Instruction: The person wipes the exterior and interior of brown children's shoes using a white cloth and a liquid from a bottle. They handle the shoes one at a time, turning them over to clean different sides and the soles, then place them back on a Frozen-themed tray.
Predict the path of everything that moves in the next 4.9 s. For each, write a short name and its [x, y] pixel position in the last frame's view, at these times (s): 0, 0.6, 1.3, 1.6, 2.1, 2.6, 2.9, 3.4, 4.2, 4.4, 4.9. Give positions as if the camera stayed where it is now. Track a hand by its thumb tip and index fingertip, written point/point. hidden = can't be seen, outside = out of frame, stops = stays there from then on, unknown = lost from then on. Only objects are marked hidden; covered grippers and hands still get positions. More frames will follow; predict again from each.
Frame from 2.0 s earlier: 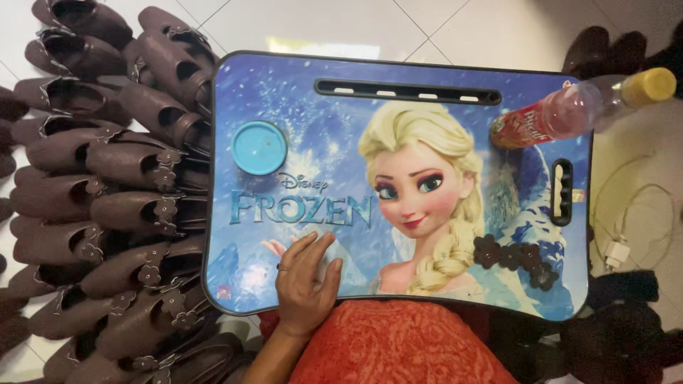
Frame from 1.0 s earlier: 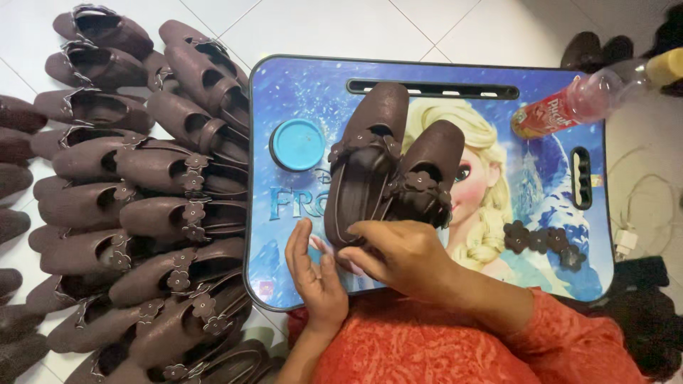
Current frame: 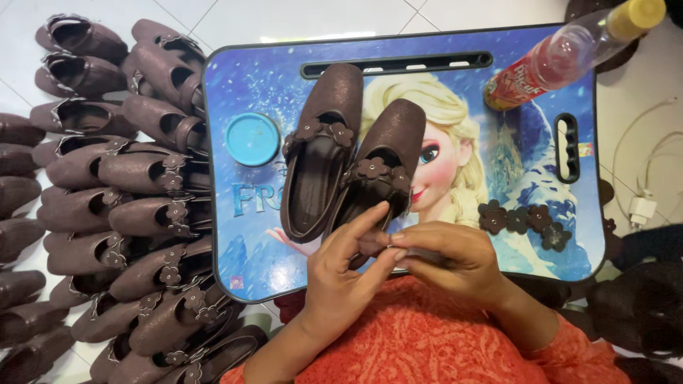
brown shoe with flower strap: [379, 174] [379, 174] [379, 174] [379, 174] [404, 184] [405, 200] [405, 202] [398, 207] [400, 205] [398, 205] [394, 205]
small white cloth: [393, 241] [663, 65] [658, 104] [657, 115] [656, 128] [619, 91] [530, 149] [490, 164] [437, 183] [438, 132] [415, 161]
plastic bottle with red label and yellow cap: [566, 57] [566, 57] [564, 56] [582, 80] [591, 90] [574, 69] [581, 67] stops
left hand: [396, 253]/[382, 206] [321, 245]/[306, 218] [331, 227]/[317, 198] [366, 200]/[357, 156] [393, 201]/[389, 184] [431, 197]/[414, 146] [422, 187]/[420, 145] [409, 188]/[416, 150] [370, 146]/[399, 133] [362, 149]/[384, 127] [362, 149]/[380, 130]
right hand: [407, 262]/[402, 236] [682, 56]/outside [621, 25]/[649, 7] outside [677, 72]/[669, 64] [651, 70]/[656, 48] [527, 148]/[531, 132] [456, 184]/[445, 165] [422, 175]/[421, 164] [426, 154]/[425, 145] [433, 158]/[430, 147]

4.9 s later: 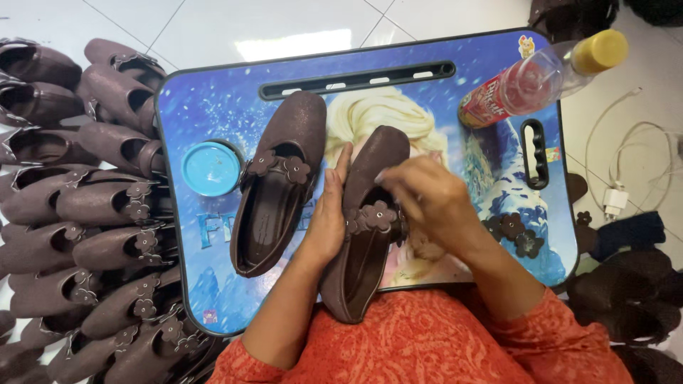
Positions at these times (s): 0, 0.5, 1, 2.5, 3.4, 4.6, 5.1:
small white cloth: [382, 179] hidden hidden [415, 182] hidden hidden [441, 174]
left hand: [327, 171]/[347, 145] [325, 171]/[357, 147] [326, 170]/[361, 148] [328, 170]/[361, 155] [333, 172]/[359, 157] [335, 172]/[359, 156] [368, 185]/[367, 157]
right hand: [400, 175]/[396, 165] [378, 175]/[373, 164] [416, 178]/[416, 169] [397, 187]/[403, 175] [393, 193]/[382, 176] [391, 184]/[389, 169] [421, 177]/[430, 161]

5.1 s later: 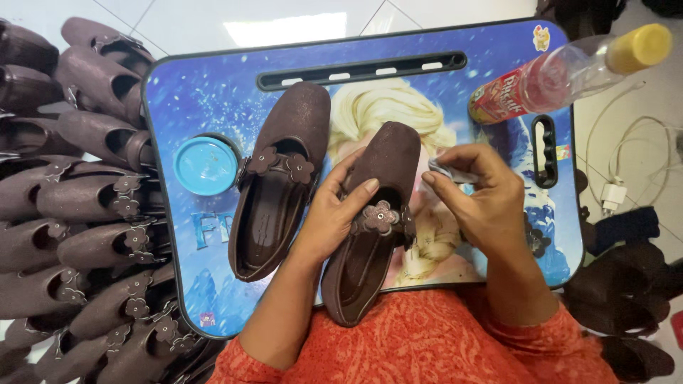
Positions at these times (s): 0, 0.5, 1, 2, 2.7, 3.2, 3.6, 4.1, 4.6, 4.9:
brown shoe with flower strap: [371, 222] [366, 220] [384, 214] [408, 203] [377, 165] [384, 161] [382, 169] [386, 163] stops
small white cloth: [450, 173] [426, 197] [469, 178] [496, 189] [625, 32] [653, 120] [617, 151] [615, 116] hidden hidden
plastic bottle with red label and yellow cap: [561, 78] [561, 78] [561, 78] [561, 78] [547, 79] [594, 84] [579, 107] [547, 89] [540, 81] [540, 81]
left hand: [373, 183]/[371, 153] [366, 179]/[366, 155] [374, 218]/[369, 163] [431, 213]/[410, 149] [385, 94]/[365, 67] [347, 260]/[324, 220] [395, 266]/[333, 201] [393, 256]/[337, 195] stops
right hand: [429, 175]/[439, 159] [423, 195]/[419, 183] [469, 185]/[477, 165] [534, 149]/[539, 145] [634, 46]/[644, 29] outside [668, 119]/[659, 104] [595, 113]/[608, 94] [374, 210]/[376, 206] [396, 205]/[397, 204]

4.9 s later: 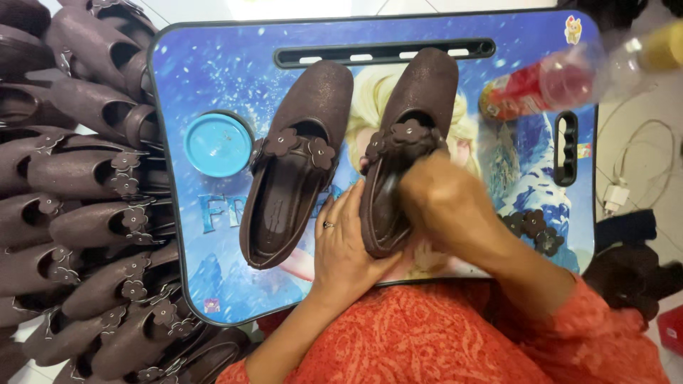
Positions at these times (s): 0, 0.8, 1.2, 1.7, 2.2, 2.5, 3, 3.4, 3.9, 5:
brown shoe with flower strap: [409, 149] [401, 151] [386, 145] [383, 145] [385, 145] [382, 147] [375, 146] [370, 144] [372, 144] [368, 153]
small white cloth: hidden [442, 204] [414, 188] [394, 214] [389, 221] [476, 200] [438, 163] [397, 175] [400, 189] outside
left hand: [405, 249]/[356, 181] [404, 244]/[346, 171] [346, 229]/[337, 174] [333, 220]/[335, 176] [336, 220]/[335, 176] [336, 219]/[334, 176] [315, 214]/[340, 182] [309, 209]/[356, 196] [307, 209]/[353, 196] [296, 213]/[337, 192]
right hand: [413, 195]/[415, 194] [443, 211]/[452, 199] [410, 195]/[408, 183] [394, 220]/[392, 212] [394, 236]/[389, 226] [444, 185]/[445, 180] [431, 166]/[433, 153] [408, 180]/[406, 167] [416, 190]/[414, 176] [633, 74]/[673, 46]

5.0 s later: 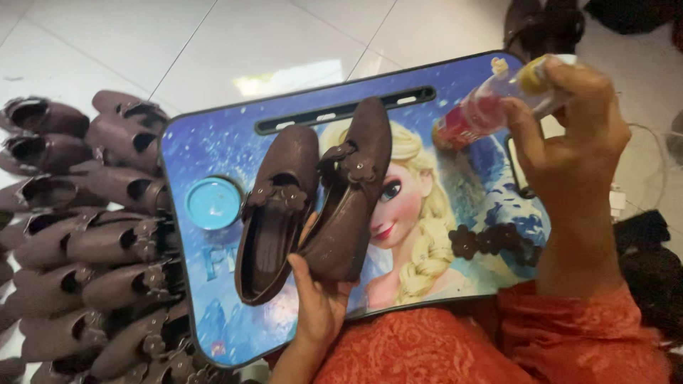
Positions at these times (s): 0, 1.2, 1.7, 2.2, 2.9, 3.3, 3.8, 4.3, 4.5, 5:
brown shoe with flower strap: [347, 194] [357, 191] [360, 188] [358, 191] [362, 189] [368, 188] [366, 184] [370, 185] [370, 183] [350, 213]
small white cloth: [561, 64] [446, 220] [373, 267] [389, 210] [386, 303] [384, 294] [414, 277] [438, 272] [418, 258] [445, 240]
plastic bottle with red label and yellow cap: [491, 105] [496, 123] stops
left hand: [289, 256]/[327, 232] [336, 242]/[379, 237] [334, 244]/[370, 235] [332, 243]/[375, 236] [334, 242]/[373, 233] [335, 242]/[370, 230] [339, 240]/[386, 230] [340, 238]/[390, 228] [336, 240]/[379, 229] [337, 283]/[321, 250]
right hand: [533, 100]/[553, 76] [444, 237]/[442, 216] [382, 271]/[380, 261] [400, 227]/[389, 214] [405, 332]/[383, 310] [401, 318]/[380, 297] [414, 291]/[408, 278] [423, 288]/[411, 279] [416, 274]/[406, 259] [453, 223]/[442, 210]

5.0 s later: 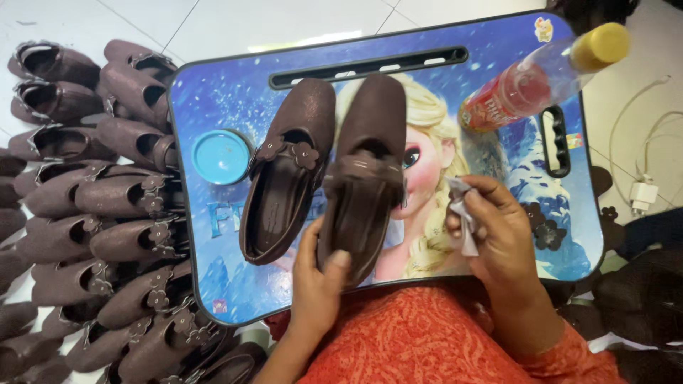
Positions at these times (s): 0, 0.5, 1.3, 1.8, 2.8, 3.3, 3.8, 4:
brown shoe with flower strap: [364, 179] [396, 200] [391, 215] [397, 205] [355, 179] [415, 147] [435, 127] [427, 141]
small white cloth: [463, 215] [413, 203] [385, 192] [441, 159] [633, 22] [669, 107] outside [659, 13]
plastic bottle with red label and yellow cap: [537, 80] [537, 80] [537, 80] [537, 80] [528, 82] [603, 84] [580, 81] [547, 65]
left hand: [345, 251]/[330, 216] [388, 272]/[327, 231] [376, 259]/[326, 246] [370, 257]/[322, 238] [344, 238]/[315, 194] [371, 165]/[422, 160] [377, 128]/[452, 122] [371, 141]/[452, 139]
right hand: [473, 198]/[463, 183] [413, 217]/[410, 205] [400, 209]/[399, 205] [461, 167]/[447, 159] [609, 48]/[617, 27] outside [653, 89]/outside [613, 66]/[640, 39]

